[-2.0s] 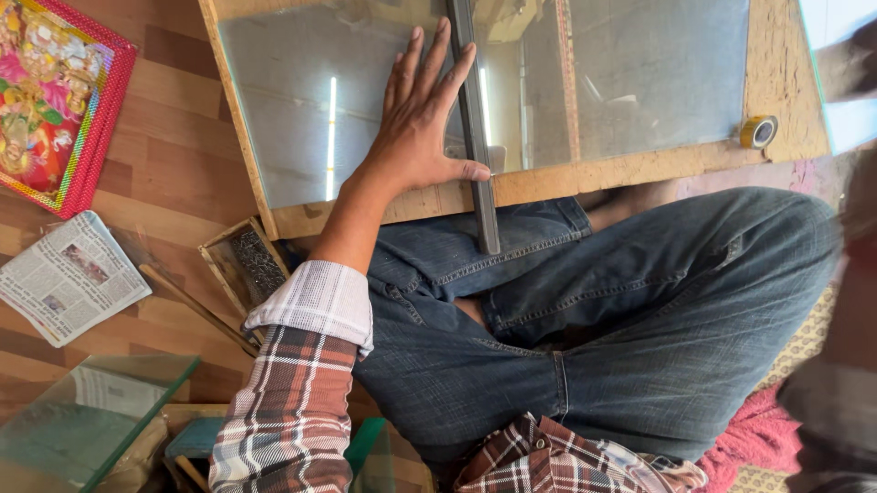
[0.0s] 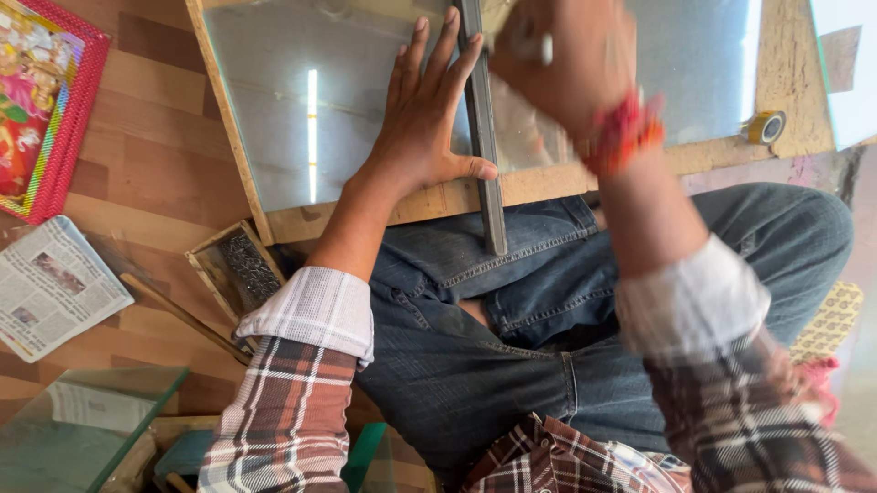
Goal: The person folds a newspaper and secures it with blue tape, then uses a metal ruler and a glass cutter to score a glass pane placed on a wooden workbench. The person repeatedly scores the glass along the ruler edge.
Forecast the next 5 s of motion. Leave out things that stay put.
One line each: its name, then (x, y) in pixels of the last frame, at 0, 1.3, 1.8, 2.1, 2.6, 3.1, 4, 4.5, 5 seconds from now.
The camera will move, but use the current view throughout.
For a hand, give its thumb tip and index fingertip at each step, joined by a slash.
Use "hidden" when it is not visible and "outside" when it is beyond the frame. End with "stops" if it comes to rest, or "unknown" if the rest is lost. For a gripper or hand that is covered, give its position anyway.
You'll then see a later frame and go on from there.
long dark metal ruler: (482, 116) (603, 139) (603, 139) (603, 139) (603, 139) (603, 139) (331, 63) (317, 48) (328, 77)
silver glass cutter: hidden (542, 207) (547, 190) (542, 189) (788, 137) outside (800, 116) hidden hidden
large clear glass pane: (473, 89) (482, 128) (487, 128) (483, 110) (402, 136) (512, 136) stops
cut clear glass piece: hidden hidden hidden (647, 86) outside outside outside hidden hidden
left hand: (493, 191)/(476, 38) (503, 195)/(468, 123) (494, 191)/(462, 126) (496, 192)/(464, 130) (572, 222)/(568, 172) (502, 196)/(481, 135) (368, 183)/(317, 144) (367, 198)/(304, 161) (409, 271)/(404, 204)

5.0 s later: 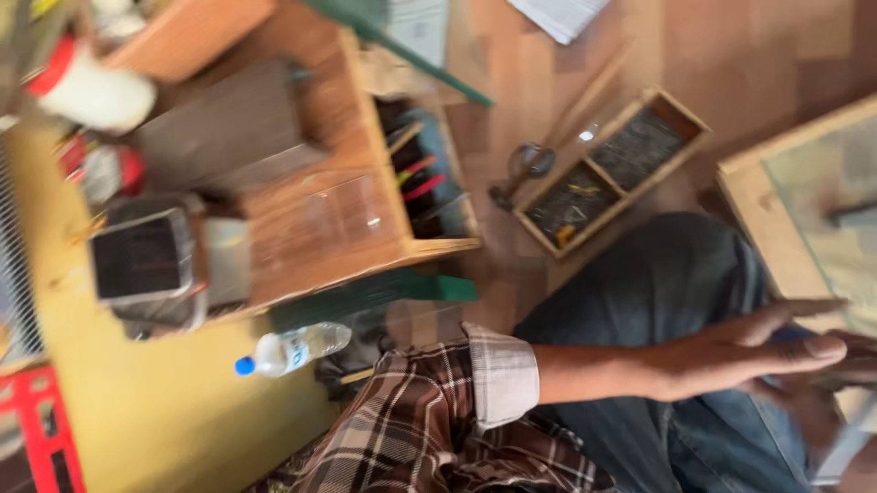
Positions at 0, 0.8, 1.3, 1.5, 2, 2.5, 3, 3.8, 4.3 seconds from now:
long dark metal ruler: (852, 211) (852, 211) (852, 211) outside outside outside outside outside outside
silver glass cutter: hidden hidden hidden hidden outside outside (865, 433) outside outside
left hand: (804, 350)/(822, 313) outside (817, 292)/outside (840, 246)/outside outside (850, 350)/outside (823, 373)/outside (826, 390)/outside (804, 383)/outside

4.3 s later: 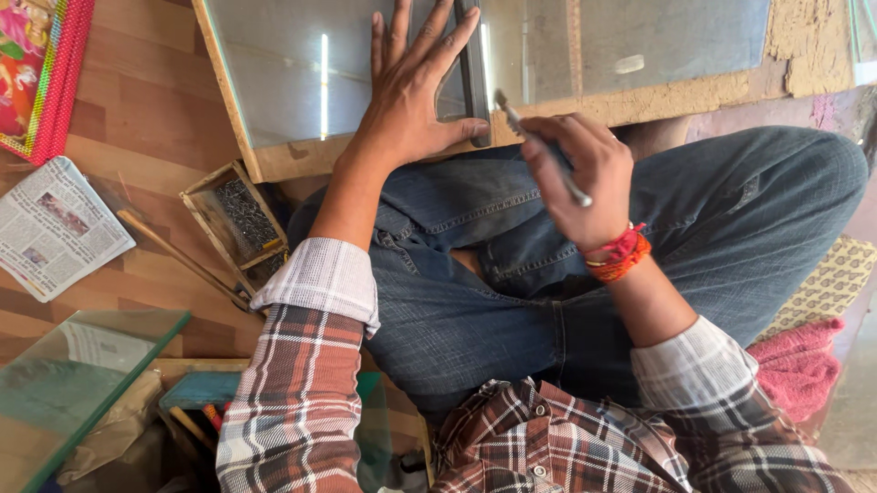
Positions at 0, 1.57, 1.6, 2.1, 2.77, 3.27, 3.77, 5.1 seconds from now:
long dark metal ruler: (471, 66) (476, 47) (477, 48) (474, 34) outside outside stops
silver glass cutter: (544, 149) (548, 37) (548, 35) (499, 148) (615, 75) (581, 21) hidden outside
large clear glass pane: (500, 55) (500, 55) (500, 55) (500, 55) (484, 23) (410, 10) (441, 2) (441, 2)
left hand: (486, 137)/(473, 15) (494, 139)/(480, 10) (493, 139)/(480, 9) (487, 126)/(460, 14) (484, 151)/(493, 61) (497, 154)/(491, 70) (499, 154)/(494, 78) (414, 118)/(393, 54)

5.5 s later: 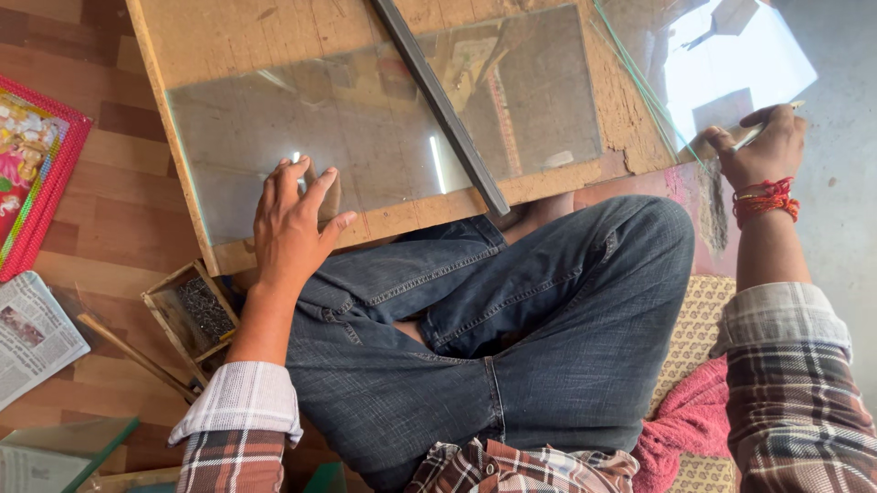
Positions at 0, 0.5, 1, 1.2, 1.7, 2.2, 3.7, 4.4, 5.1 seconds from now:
long dark metal ruler: (438, 103) (438, 103) (438, 103) (447, 130) (388, 167) (394, 169) (377, 159) (383, 163) (467, 131)
silver glass cutter: (756, 130) (741, 119) (588, 173) (513, 199) (424, 241) (441, 232) hidden (459, 235) (463, 219)
large clear glass pane: (388, 126) (388, 126) (388, 126) (388, 126) (388, 126) (388, 126) (388, 126) (388, 126) (424, 157)
left hand: (353, 217)/(331, 171) (354, 216)/(333, 170) (367, 184)/(336, 153) (400, 153)/(369, 102) (419, 213)/(392, 119) (418, 219)/(389, 120) (422, 219)/(390, 121) (419, 224)/(387, 127) (432, 239)/(397, 172)
right hand: (710, 137)/(752, 127) (707, 130)/(735, 123) (575, 192)/(602, 165) (494, 224)/(507, 194) (400, 262)/(410, 235) (432, 232)/(435, 215) unknown

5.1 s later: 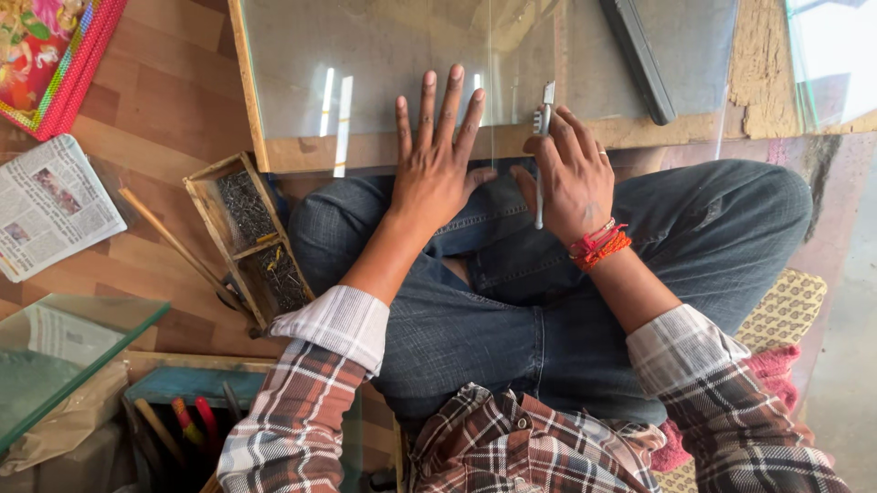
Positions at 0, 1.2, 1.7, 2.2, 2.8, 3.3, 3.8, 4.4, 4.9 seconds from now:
long dark metal ruler: (636, 55) (636, 55) (393, 20) (337, 24) (424, 9) (482, 39) (483, 73) (480, 50) (474, 45)
silver glass cutter: (541, 157) outside hidden hidden (527, 96) (517, 106) (547, 155) (516, 52) (528, 26)
large clear glass pane: (486, 85) (491, 36) stops
cut clear glass piece: (610, 79) outside hidden hidden (869, 11) stops
left hand: (496, 175)/(477, 89) (554, 168)/(548, 105) (424, 137)/(400, 92) (374, 132)/(342, 88) (452, 111)/(436, 58) (487, 163)/(478, 40) (489, 175)/(481, 45) stops
right hand: (514, 168)/(528, 144) outside unknown

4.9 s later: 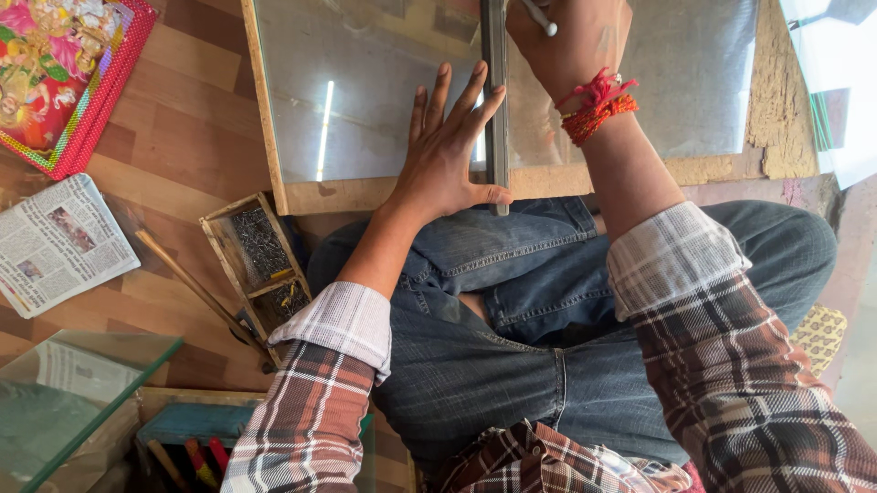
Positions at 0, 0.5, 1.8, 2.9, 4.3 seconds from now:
long dark metal ruler: (496, 96) (497, 103) (576, 95) stops
silver glass cutter: (547, 71) (561, 44) (570, 148) (713, 123) hidden
large clear glass pane: (504, 82) (504, 82) (412, 88) stops
left hand: (508, 212)/(500, 88) (508, 209)/(501, 88) (510, 192)/(508, 116) (533, 183)/(511, 97) (507, 117)/(497, 62)

